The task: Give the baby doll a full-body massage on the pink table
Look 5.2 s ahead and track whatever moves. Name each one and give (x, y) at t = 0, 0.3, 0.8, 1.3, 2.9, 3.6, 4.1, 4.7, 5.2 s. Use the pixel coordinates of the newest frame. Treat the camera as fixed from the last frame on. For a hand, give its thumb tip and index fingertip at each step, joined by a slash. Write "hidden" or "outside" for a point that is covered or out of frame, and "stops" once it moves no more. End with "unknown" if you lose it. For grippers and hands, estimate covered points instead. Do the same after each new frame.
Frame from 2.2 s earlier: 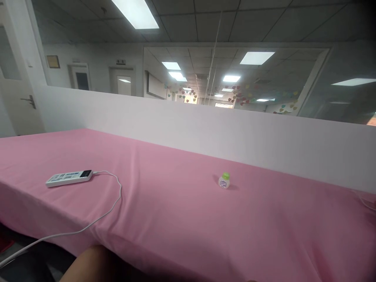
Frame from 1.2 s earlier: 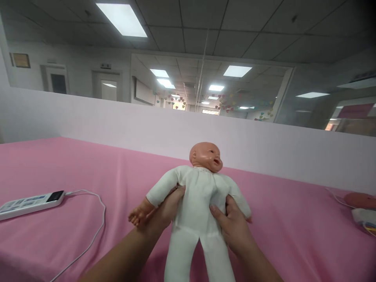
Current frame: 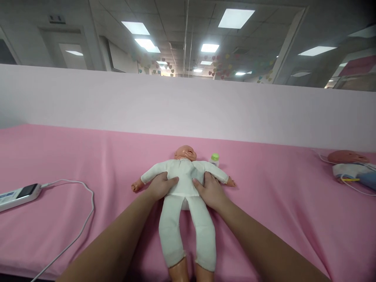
left hand: (178, 177)/(175, 182) (176, 177)/(168, 185) (174, 150)/(174, 153) (182, 148)/(179, 144) (184, 150)/(180, 146) (180, 150)/(180, 145) (184, 150)/(180, 146) (181, 149)/(179, 145) (184, 149)/(181, 146)
right hand: (194, 179)/(200, 178) (194, 179)/(199, 185) (194, 162)/(196, 156) (191, 146)/(188, 145) (185, 150)/(188, 146) (189, 150)/(189, 145) (185, 149)/(188, 145) (189, 150)/(190, 145) (186, 148)/(189, 146)

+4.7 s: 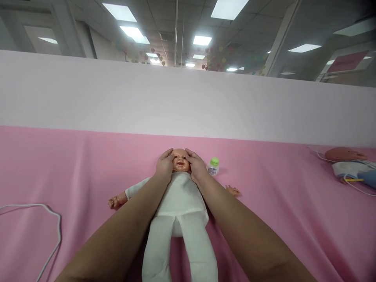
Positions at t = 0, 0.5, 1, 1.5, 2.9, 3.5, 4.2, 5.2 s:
right hand: (185, 155)/(186, 149) (181, 154)/(185, 150) (187, 155)/(186, 150) (182, 156)/(185, 150) (181, 156)/(184, 150) (184, 156)/(183, 150) (180, 155)/(183, 150) (178, 165)/(188, 148)

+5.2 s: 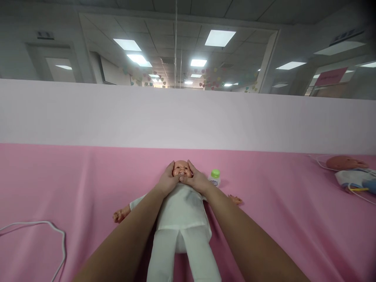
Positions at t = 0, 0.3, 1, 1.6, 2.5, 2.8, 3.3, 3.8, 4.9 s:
left hand: (183, 172)/(173, 161) (183, 172)/(176, 161) (176, 167)/(175, 162) (183, 173)/(175, 162) (177, 167)/(172, 162) (183, 173)/(173, 162) (177, 169)/(172, 162) stops

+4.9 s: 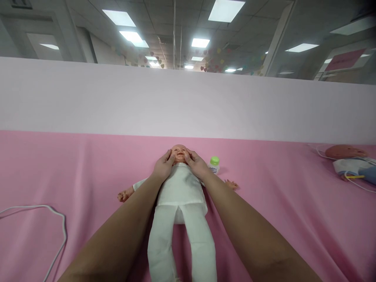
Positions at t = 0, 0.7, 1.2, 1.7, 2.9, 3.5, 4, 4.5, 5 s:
small bottle with green cap: (214, 165) (214, 165) (214, 165) (214, 165) (214, 165) (214, 165) (214, 165) (222, 166) (228, 171)
right hand: (185, 155)/(185, 149) (183, 158)/(185, 149) (188, 153)/(185, 150) (181, 160)/(185, 149) (180, 161)/(184, 150) (188, 152)/(184, 150) (187, 150)/(183, 153) (227, 153)/(221, 150) (233, 167)/(229, 162)

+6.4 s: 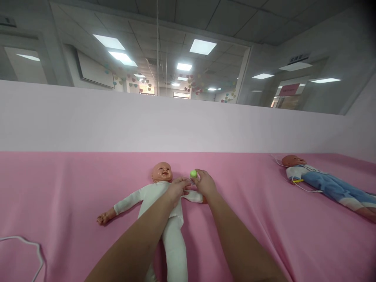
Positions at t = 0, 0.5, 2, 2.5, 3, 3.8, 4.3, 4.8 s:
left hand: (192, 181)/(189, 182) (188, 179)/(190, 180) (148, 178)/(169, 180) (129, 183)/(150, 180) (133, 181)/(155, 180) (136, 181)/(159, 180) (133, 181)/(154, 179) (133, 180)/(154, 179)
right hand: (193, 178)/(195, 170) (195, 182)/(196, 175) (142, 223)/(142, 190) (136, 246)/(138, 201) (140, 228)/(144, 194) (139, 231)/(145, 194) (122, 265)/(135, 206) (135, 247)/(145, 196)

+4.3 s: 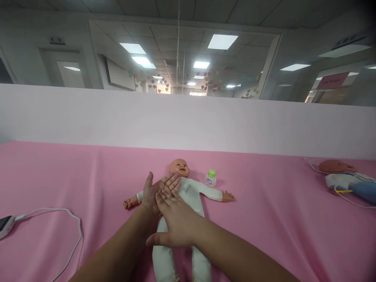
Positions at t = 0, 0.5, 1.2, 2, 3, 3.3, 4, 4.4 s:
left hand: (153, 172)/(172, 172) (153, 171)/(172, 172) (159, 172)/(179, 174) (160, 172)/(179, 173) (161, 172)/(173, 172) (162, 175)/(170, 173) (172, 179)/(177, 177) (188, 213)/(189, 191)
right hand: (146, 243)/(155, 194) (156, 230)/(164, 186) (153, 221)/(163, 185) (155, 219)/(162, 186) (166, 206)/(172, 183) (173, 225)/(168, 216) (184, 199)/(192, 185) (189, 198)/(192, 186)

